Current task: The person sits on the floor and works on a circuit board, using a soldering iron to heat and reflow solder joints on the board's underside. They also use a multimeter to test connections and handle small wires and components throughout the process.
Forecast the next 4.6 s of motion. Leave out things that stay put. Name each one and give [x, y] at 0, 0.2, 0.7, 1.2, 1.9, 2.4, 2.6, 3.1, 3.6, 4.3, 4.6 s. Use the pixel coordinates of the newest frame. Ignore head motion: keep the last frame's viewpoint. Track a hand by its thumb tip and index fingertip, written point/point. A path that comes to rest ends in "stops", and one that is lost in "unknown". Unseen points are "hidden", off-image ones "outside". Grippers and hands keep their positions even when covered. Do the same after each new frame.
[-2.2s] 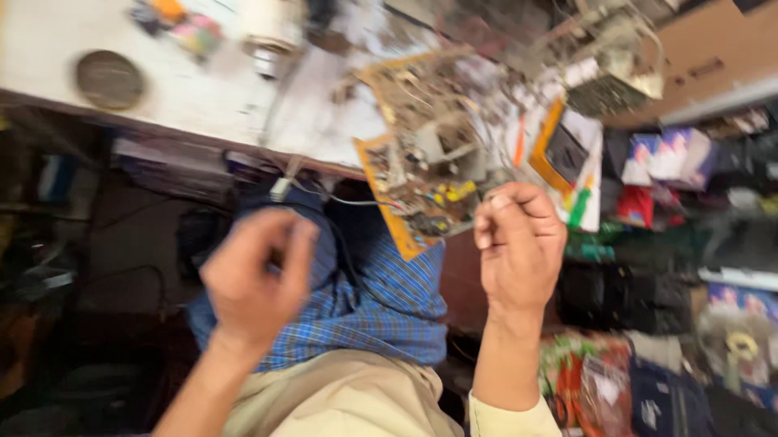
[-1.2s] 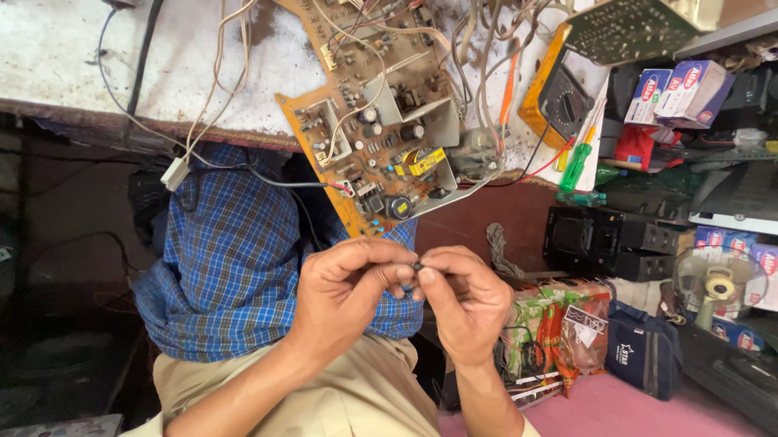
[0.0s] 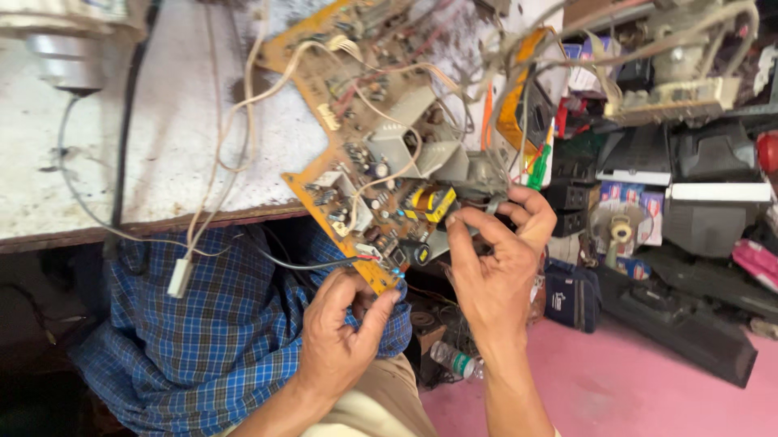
large circuit board: [374, 140] [377, 136] [381, 135] [379, 133] [378, 133] [379, 135] [378, 134] [378, 134] [380, 158] stops
small black electronic component: hidden hidden hidden hidden hidden hidden hidden hidden [486, 292] [486, 332] [469, 325]
left hand: [392, 296]/[370, 298] [392, 293]/[376, 290] [391, 297]/[376, 287] [389, 296]/[374, 286] [390, 297]/[372, 288] [391, 298]/[373, 290] [390, 297]/[371, 291] [390, 299]/[367, 294] [455, 314]/[470, 285] [477, 337]/[485, 329] [461, 331]/[468, 322]
right hand: [453, 223]/[458, 213] [452, 220]/[455, 213] [442, 223]/[447, 210] [441, 222]/[443, 207] [440, 220]/[446, 211] [441, 226]/[447, 212] [440, 226]/[443, 213] [449, 226]/[451, 216] [500, 295]/[502, 285] [493, 327]/[495, 317] [477, 322]/[475, 314]

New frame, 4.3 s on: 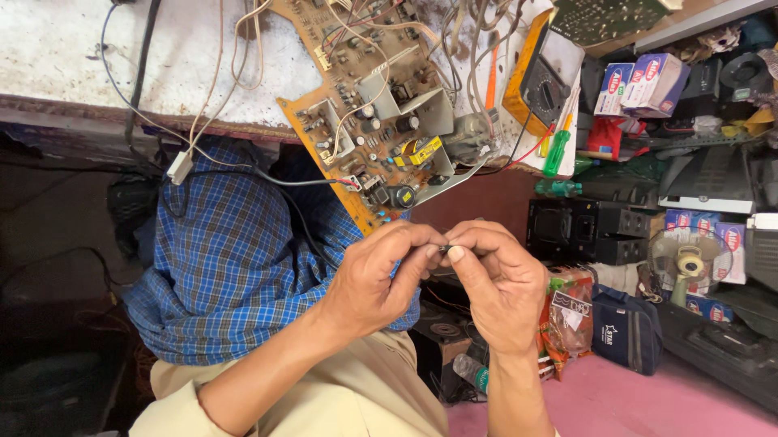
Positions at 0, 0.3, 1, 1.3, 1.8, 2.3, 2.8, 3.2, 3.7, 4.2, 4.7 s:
large circuit board: [365, 103] [365, 103] [364, 81] [374, 83] [372, 82] [375, 85] [375, 87] stops
small black electronic component: [444, 250] [428, 244] hidden hidden hidden hidden hidden hidden hidden hidden hidden
left hand: [430, 249]/[437, 239] [416, 245]/[421, 233] [366, 221]/[350, 209] [362, 223]/[349, 206] [361, 222]/[348, 206] [363, 224]/[348, 210] [366, 227]/[351, 211] [366, 228]/[348, 215] [370, 230]/[353, 214] [370, 230]/[351, 216] [370, 233]/[353, 224]
right hand: [456, 253]/[457, 241] [440, 248]/[438, 238] [423, 162]/[427, 153] [421, 161]/[428, 150] [417, 159]/[427, 153] [420, 168]/[427, 157] [416, 166]/[423, 154] [419, 170]/[425, 155] [421, 170]/[429, 159] [424, 167]/[431, 162] [422, 175]/[430, 170]

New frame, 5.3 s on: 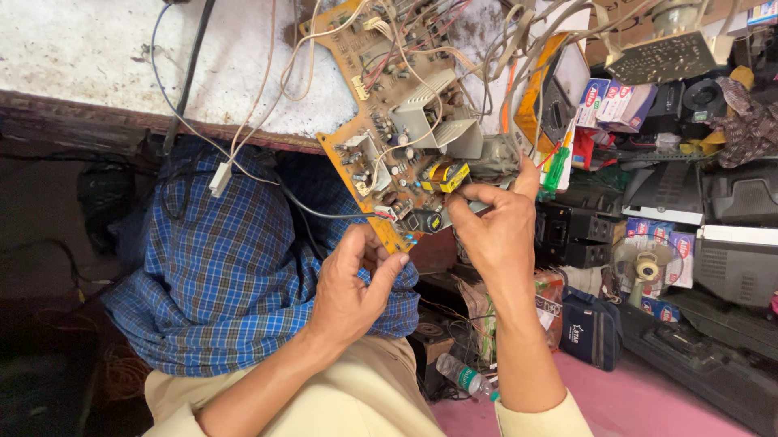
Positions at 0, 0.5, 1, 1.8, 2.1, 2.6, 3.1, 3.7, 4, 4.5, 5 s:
large circuit board: [399, 112] [400, 111] [402, 114] [449, 122] [452, 118] [460, 121] [460, 122] [459, 126] [483, 138] [616, 208] [486, 122]
left hand: [402, 258]/[383, 248] [398, 255]/[380, 247] [407, 260]/[385, 244] [448, 256]/[481, 207] [449, 234]/[479, 202] [446, 230]/[478, 202] [443, 231]/[480, 206] [441, 234]/[475, 209] [458, 246]/[489, 213] [528, 330]/[570, 254] [411, 170]/[422, 104]
right hand: [456, 198]/[460, 191] [450, 195]/[455, 190] [460, 196]/[460, 192] [556, 226]/[544, 217] [534, 233]/[525, 226] [523, 232]/[513, 226] [522, 237]/[510, 230] [522, 239]/[509, 232] [504, 224]/[498, 206] [645, 238]/[658, 203] [604, 170]/[614, 141]

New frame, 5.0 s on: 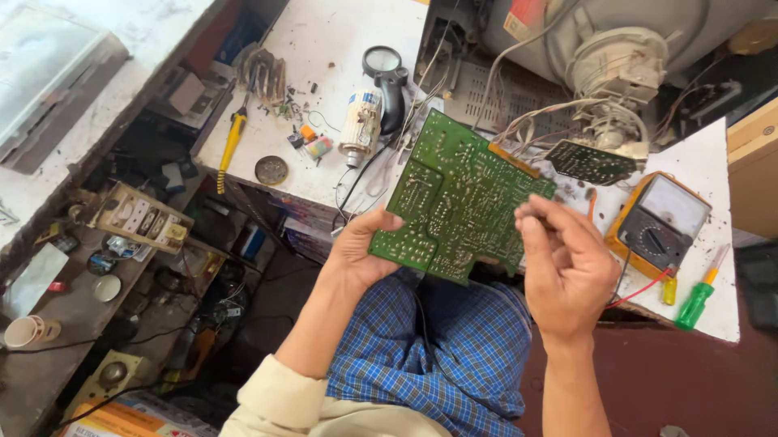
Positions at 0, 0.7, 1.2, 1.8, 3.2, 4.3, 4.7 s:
large circuit board: [462, 200] [469, 184] [433, 182] [456, 185] [464, 185] stops
yellow soldering iron: [236, 127] [236, 127] [227, 120] [502, 221] [503, 256] [501, 260] [498, 260]
left hand: [400, 219]/[420, 190] [408, 205]/[434, 182] [393, 194]/[421, 169] [403, 205]/[423, 173] [406, 206]/[426, 179] stops
right hand: [530, 220]/[534, 200] [446, 212]/[447, 192] [184, 142]/[180, 120] [525, 219]/[494, 187] [505, 240]/[502, 251] stops

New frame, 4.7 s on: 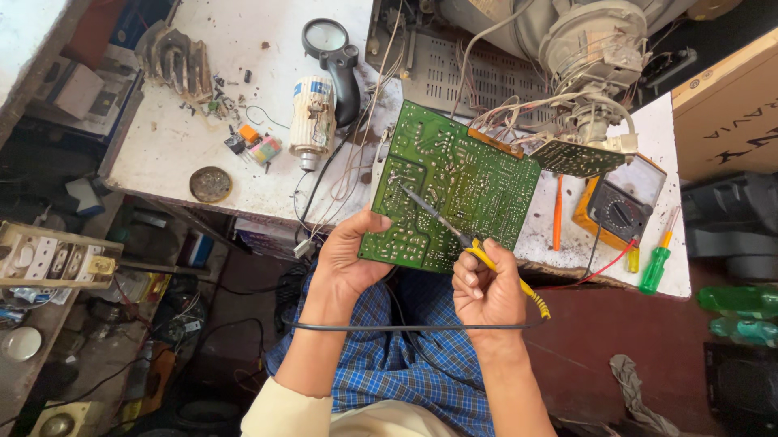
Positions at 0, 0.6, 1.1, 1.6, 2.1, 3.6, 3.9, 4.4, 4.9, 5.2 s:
yellow soldering iron: [479, 251] [682, 334] [615, 311] [610, 305] [529, 273] [490, 252] [488, 254] [485, 257] [480, 262] [471, 271]
left hand: [387, 218]/[403, 186] [379, 238]/[396, 205] [384, 239]/[399, 203] [378, 225]/[395, 200] [367, 200]/[404, 194] [368, 202]/[404, 196] stops
right hand: [493, 242]/[486, 254] [706, 335]/[693, 342] [616, 301]/[609, 318] [610, 295]/[604, 310] [545, 264]/[536, 274] [504, 240]/[496, 250] [504, 242]/[494, 252] [501, 244]/[488, 256] [492, 249]/[484, 257] [487, 260]/[472, 268]

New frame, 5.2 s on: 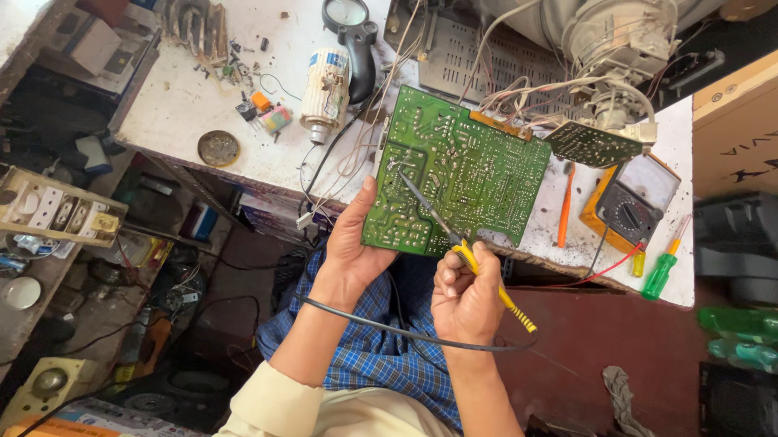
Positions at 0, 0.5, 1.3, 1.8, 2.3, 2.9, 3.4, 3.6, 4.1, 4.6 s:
large circuit board: [456, 174] [457, 177] [456, 176] [455, 176] [456, 176] [456, 176] [457, 175] [456, 174] [472, 183] [484, 192]
yellow soldering iron: [466, 254] [481, 254] [472, 252] [471, 249] [472, 247] [473, 249] [476, 250] [481, 252] [520, 281] [521, 294]
left hand: [368, 181]/[402, 176] [367, 178]/[402, 175] [367, 179]/[402, 175] [367, 178]/[400, 175] [366, 178]/[399, 175] [368, 178]/[401, 175] [367, 178]/[401, 174] [367, 179]/[401, 175] [383, 179]/[406, 181] [382, 199]/[380, 177]
right hand: [483, 246]/[467, 254] [501, 244]/[489, 247] [489, 243]/[474, 252] [490, 239]/[475, 246] [490, 237]/[477, 243] [490, 239]/[477, 246] [493, 240]/[480, 247] [500, 244]/[487, 248] [542, 292]/[540, 275] [538, 316]/[528, 294]

